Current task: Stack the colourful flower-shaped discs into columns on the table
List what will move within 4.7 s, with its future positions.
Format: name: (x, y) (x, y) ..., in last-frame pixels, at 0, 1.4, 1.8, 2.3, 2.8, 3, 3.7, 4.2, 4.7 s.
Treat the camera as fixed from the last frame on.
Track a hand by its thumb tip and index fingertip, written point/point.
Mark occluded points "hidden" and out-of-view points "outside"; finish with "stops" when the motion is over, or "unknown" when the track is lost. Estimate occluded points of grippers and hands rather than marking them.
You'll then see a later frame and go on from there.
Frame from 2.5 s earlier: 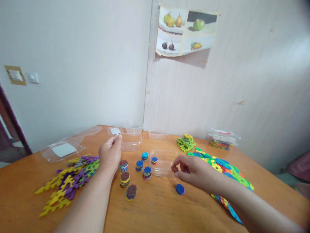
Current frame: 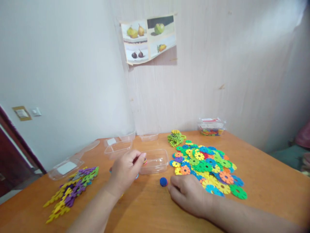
dark blue flower disc: (164, 181) (143, 155) (144, 158) hidden hidden hidden (149, 160) stops
brown flower disc: hidden (164, 181) (164, 181) (164, 181) (164, 181) (164, 181) (163, 181) (162, 180) (149, 165)
left hand: (144, 156)/(142, 163) (143, 157)/(142, 155) (142, 159)/(143, 157) (160, 173)/(160, 172) (155, 170)/(156, 172) (156, 169)/(157, 173) (165, 185)/(164, 184) (164, 185)/(162, 182) (151, 168)/(149, 165)
right hand: (172, 186)/(178, 196) (171, 180)/(175, 188) (170, 180)/(174, 188) (172, 174)/(175, 184) (172, 173)/(172, 183) (172, 173)/(172, 182) (172, 175)/(174, 184) stops

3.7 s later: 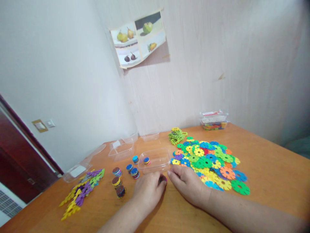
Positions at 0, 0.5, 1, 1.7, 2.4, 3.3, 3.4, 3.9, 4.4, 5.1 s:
brown flower disc: (163, 179) (162, 179) (148, 164) (145, 156) (147, 160) (147, 160) (147, 160) (147, 160) hidden hidden
light blue flower disc: hidden hidden (163, 180) (163, 180) (163, 180) (163, 180) (163, 179) (144, 155) (147, 159) (147, 159)
left hand: (165, 183)/(165, 183) (164, 183)/(162, 180) (149, 168)/(148, 164) (144, 160)/(146, 158) (156, 173)/(156, 177) (165, 183)/(163, 182) (164, 183)/(161, 185) (146, 157)/(144, 157) (144, 158)/(143, 154) (147, 158)/(147, 153)

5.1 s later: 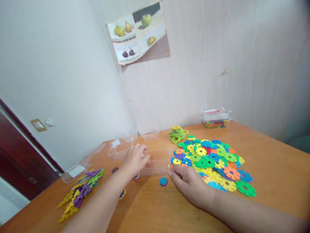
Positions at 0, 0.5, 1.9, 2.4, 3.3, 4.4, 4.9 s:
light blue flower disc: (164, 181) hidden (147, 158) (146, 159) (146, 159) hidden hidden
magenta flower disc: hidden hidden (164, 184) (164, 184) (165, 184) (147, 158) (147, 158)

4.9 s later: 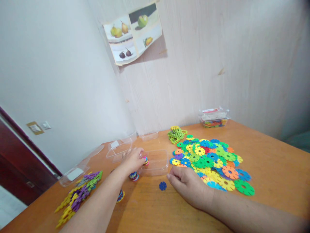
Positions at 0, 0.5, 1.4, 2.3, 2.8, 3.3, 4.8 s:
dark blue flower disc: (163, 186) (163, 186) (164, 191) (155, 173) (146, 158) (144, 161) (144, 161)
left hand: (145, 159)/(143, 152) (158, 181)/(157, 183) (165, 195)/(163, 192) (114, 164)/(115, 165) (99, 155)/(100, 157) (103, 156)/(104, 158) (104, 156)/(106, 158)
right hand: (169, 176)/(176, 185) (170, 175)/(175, 184) (171, 189)/(166, 191) (158, 179)/(157, 175) (148, 159)/(149, 156) (148, 158)/(150, 159) (135, 178)/(134, 173)

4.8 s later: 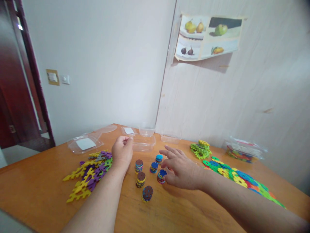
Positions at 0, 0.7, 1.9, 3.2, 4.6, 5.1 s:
dark blue flower disc: (163, 173) (172, 157) (171, 162) stops
yellow flower disc: hidden (162, 173) (162, 173) (162, 173) (172, 174) (170, 176)
right hand: (167, 178)/(162, 172) (174, 164)/(173, 160) (177, 168)/(175, 169) (164, 180)/(163, 174) (180, 172)/(176, 173) (172, 167)/(169, 165)

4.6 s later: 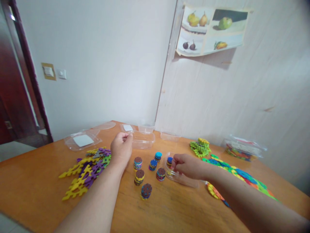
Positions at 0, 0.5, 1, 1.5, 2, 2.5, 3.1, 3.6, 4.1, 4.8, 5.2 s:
brown flower disc: (161, 172) (161, 172) (161, 171) (176, 162) (173, 167) (172, 168) (173, 170) hidden hidden (169, 174) hidden
light blue flower disc: hidden hidden hidden (161, 172) (161, 172) (161, 172) (161, 172) (161, 172) (161, 171) (173, 166) (169, 174)
right hand: (179, 170)/(175, 171) (171, 165)/(168, 163) (164, 177)/(162, 175) (179, 168)/(175, 164) (179, 170)/(174, 168) (177, 170)/(174, 169) (177, 171)/(175, 171) (168, 172)/(165, 167) (164, 175)/(162, 172) (178, 172)/(177, 168) (174, 166)/(174, 166)

